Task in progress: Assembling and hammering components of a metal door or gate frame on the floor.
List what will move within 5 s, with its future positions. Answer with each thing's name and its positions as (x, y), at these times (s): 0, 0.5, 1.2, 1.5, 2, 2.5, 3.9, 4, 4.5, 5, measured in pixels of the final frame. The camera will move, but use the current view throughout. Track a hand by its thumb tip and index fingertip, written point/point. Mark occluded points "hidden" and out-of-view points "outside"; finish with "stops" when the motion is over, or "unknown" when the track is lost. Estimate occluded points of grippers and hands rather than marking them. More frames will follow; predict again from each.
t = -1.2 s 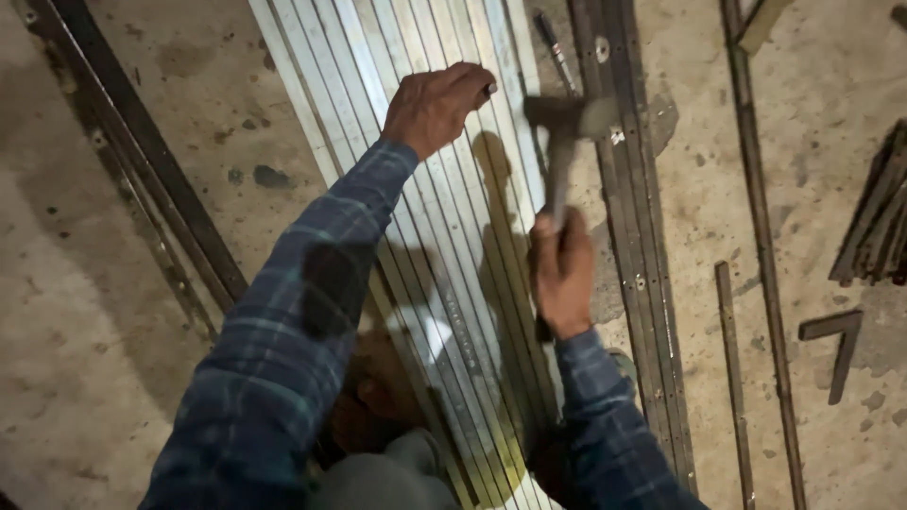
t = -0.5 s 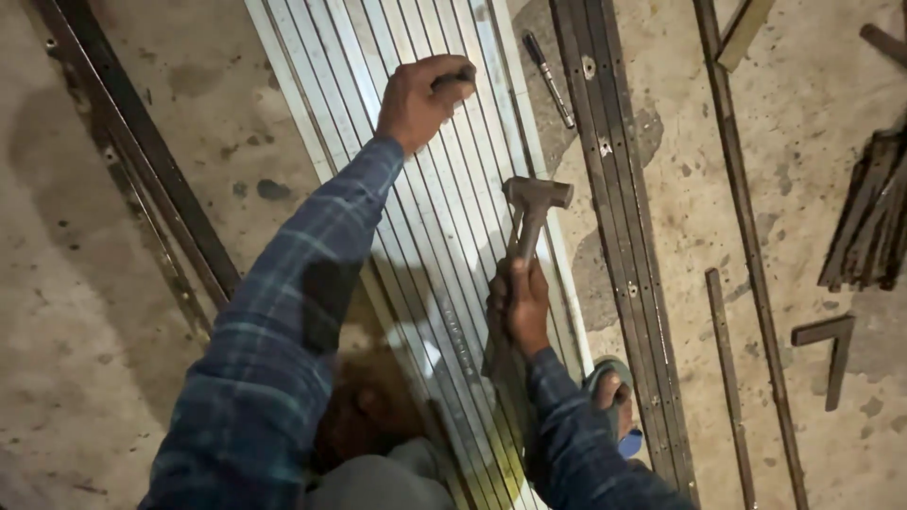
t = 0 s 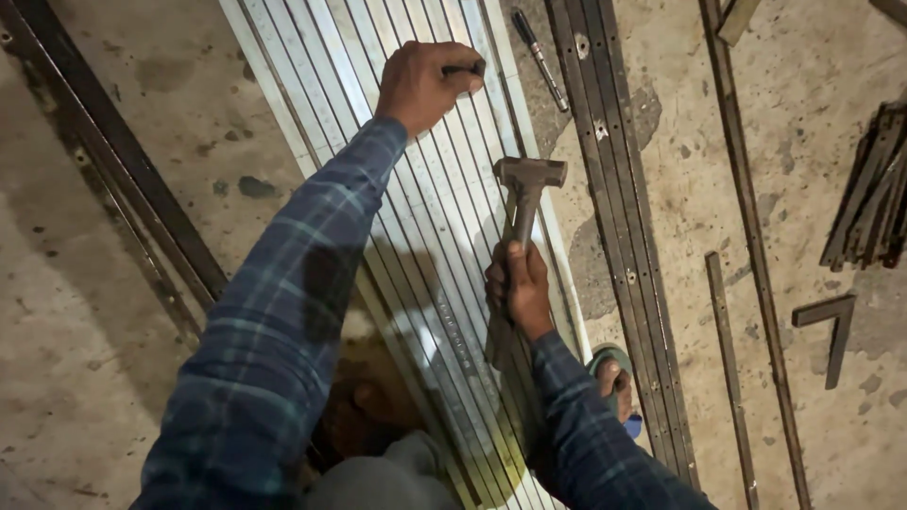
metal hammer: (523, 220) (523, 220) (540, 196) (533, 143) (523, 227) (525, 220) (520, 212) (519, 221) (514, 214) (516, 213)
small dark metal punch: (465, 68) (469, 69) (479, 88) (478, 88) (473, 54) (470, 67) (463, 67) (456, 53) (468, 67) (477, 57)
left hand: (478, 80)/(477, 64) (478, 77)/(474, 71) (472, 92)/(478, 82) (472, 93)/(478, 81) (486, 71)/(488, 40) (482, 81)/(483, 65) (478, 77)/(480, 61) (469, 69)/(472, 62) (483, 80)/(485, 64) (491, 79)/(490, 61)
right hand: (516, 242)/(506, 259) (517, 240)/(505, 257) (526, 232)/(523, 242) (525, 171)/(533, 178) (512, 253)/(508, 263) (512, 245)/(505, 255) (514, 234)/(509, 250) (510, 249)/(500, 261) (509, 238)/(501, 251) (512, 237)/(502, 255)

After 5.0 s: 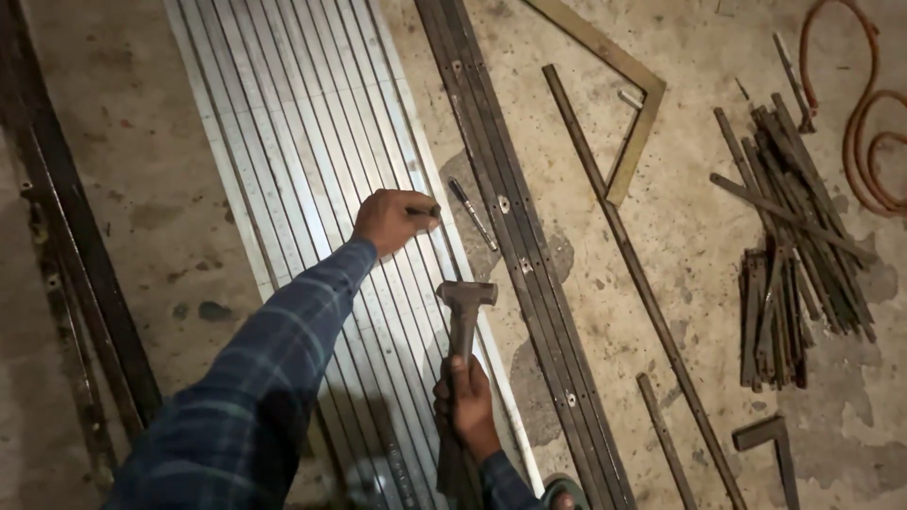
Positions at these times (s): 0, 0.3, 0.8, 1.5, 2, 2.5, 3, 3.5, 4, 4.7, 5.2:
metal hammer: (461, 337) (460, 340) (461, 338) (461, 338) (526, 284) (455, 341) (454, 339) (454, 337) (455, 335) (509, 296) (486, 328)
small dark metal punch: (424, 211) (424, 214) (424, 214) (427, 217) (440, 229) (419, 202) (440, 212) (441, 211) (446, 210) (450, 224) (440, 209)
left hand: (435, 227)/(434, 214) (435, 226)/(435, 213) (436, 226)/(436, 214) (437, 226)/(436, 220) (434, 233)/(438, 223) (434, 214)/(435, 202) (450, 223)/(450, 210) (451, 221)/(450, 209) (450, 218)/(451, 202) (446, 225)/(454, 213) (446, 213)/(446, 202)
right hand: (457, 359)/(449, 377) (458, 356)/(450, 374) (459, 358)/(451, 374) (459, 358)/(451, 376) (484, 308)/(497, 306) (449, 365)/(441, 382) (448, 361)/(440, 375) (449, 358)/(441, 372) (451, 355)/(442, 370) (497, 327)/(489, 342) (476, 356)/(476, 364)

